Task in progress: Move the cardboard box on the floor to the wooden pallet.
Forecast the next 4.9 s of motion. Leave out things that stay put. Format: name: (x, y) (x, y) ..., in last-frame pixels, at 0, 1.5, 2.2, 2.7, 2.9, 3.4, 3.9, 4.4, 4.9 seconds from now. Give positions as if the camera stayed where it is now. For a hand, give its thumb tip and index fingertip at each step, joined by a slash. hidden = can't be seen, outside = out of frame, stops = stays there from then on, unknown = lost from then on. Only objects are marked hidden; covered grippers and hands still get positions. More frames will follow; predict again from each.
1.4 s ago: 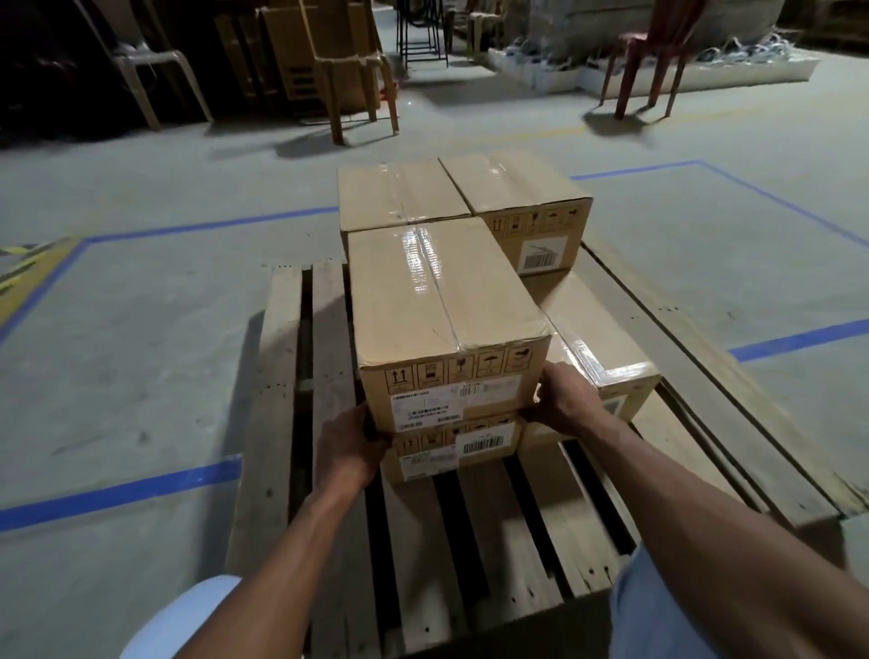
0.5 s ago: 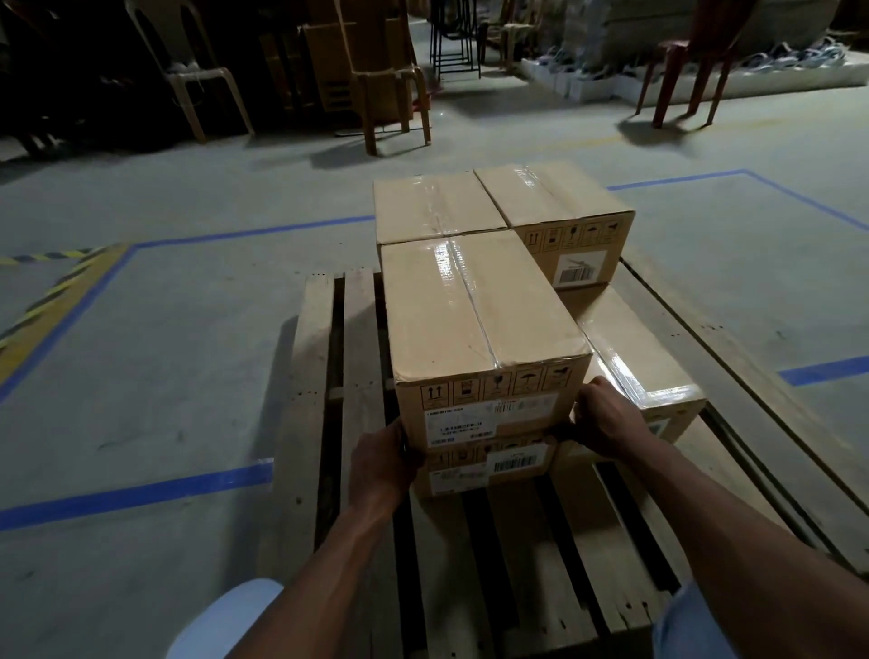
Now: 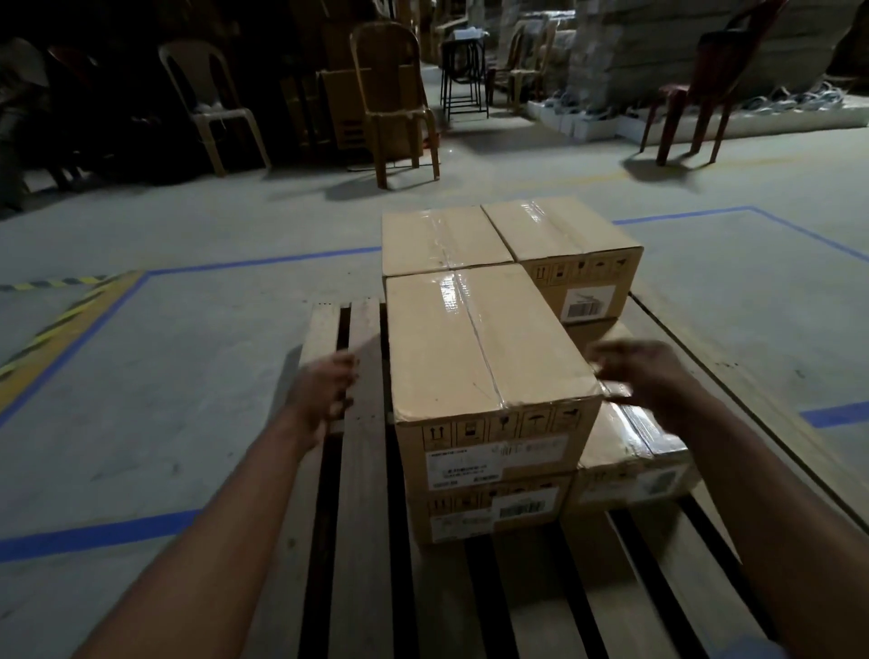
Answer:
left hand: (356, 375)/(360, 358) (399, 283)/(407, 282) (367, 431)/(377, 405) (375, 513)/(385, 492) outside/(374, 650) unknown
right hand: (598, 367)/(586, 356) (540, 315)/(529, 322) (629, 397)/(600, 381) (621, 481)/(608, 462) outside unknown

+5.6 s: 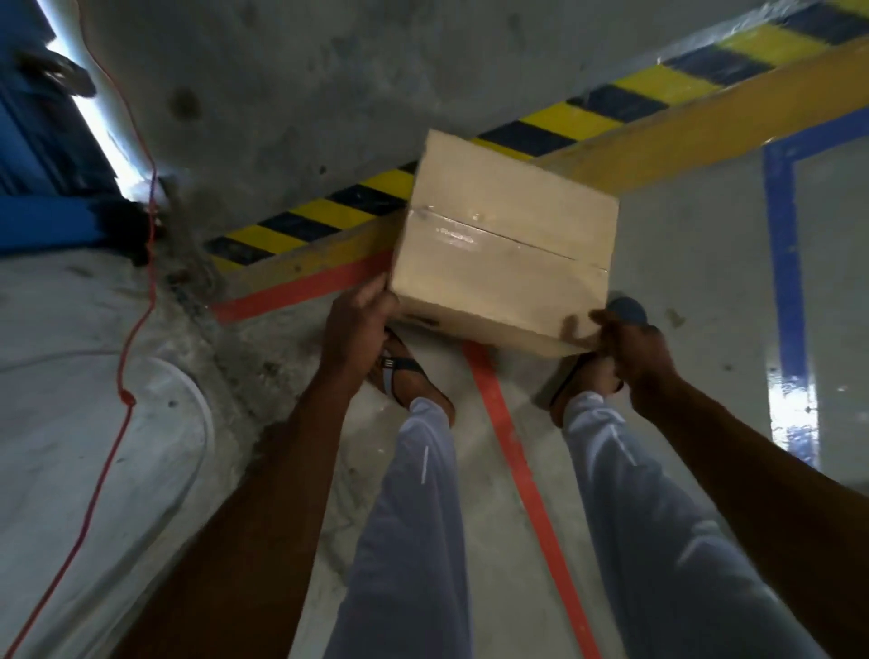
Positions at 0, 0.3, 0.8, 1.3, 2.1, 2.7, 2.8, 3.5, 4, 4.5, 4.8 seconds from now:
cardboard box with red sticker: (505, 247) (539, 294) (509, 312) (576, 250) (644, 250) (719, 255) (716, 258) outside outside outside outside
left hand: (397, 293)/(395, 283) (494, 239)/(482, 227) (504, 245)/(455, 236) (610, 277)/(596, 248) (593, 323)/(558, 290) (611, 270)/(601, 254) (601, 273)/(562, 263) outside unknown
right hand: (593, 310)/(591, 325) (646, 293)/(646, 329) (571, 355)/(594, 370) (575, 327)/(513, 360) (659, 187)/(759, 125) (720, 260)/(837, 234) (755, 272)/(830, 248) outside unknown

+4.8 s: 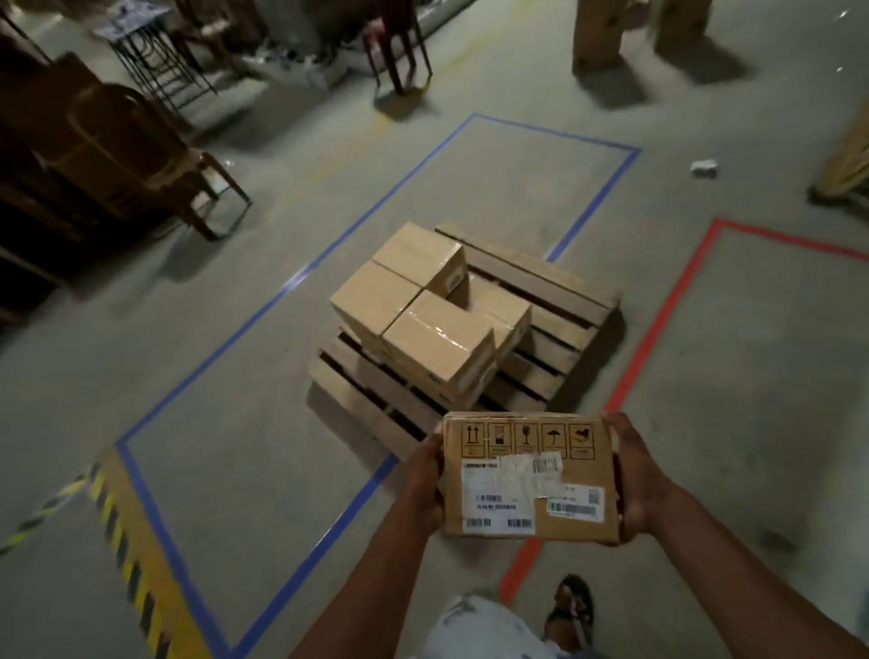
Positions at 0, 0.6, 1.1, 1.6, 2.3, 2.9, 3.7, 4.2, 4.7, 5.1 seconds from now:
cardboard box with red sticker: (530, 477) (616, 312) (617, 234) (556, 217) (486, 284) stops
left hand: (443, 430)/(469, 449) (542, 255)/(557, 288) (576, 211)/(577, 214) (554, 223)/(536, 237) (514, 311)/(501, 315) (506, 299)/(503, 313) (497, 290)/(490, 313) (472, 317)/(488, 342) (450, 291)/(435, 305) (449, 292)/(435, 305)
right hand: (599, 413)/(551, 452) (679, 234)/(636, 273) (656, 187)/(658, 210) (600, 182)/(594, 189) (540, 264)/(521, 264) (486, 257)/(477, 260) (483, 260)/(469, 264) (450, 272)/(423, 266) (436, 284)/(415, 290) (435, 286)/(416, 291)

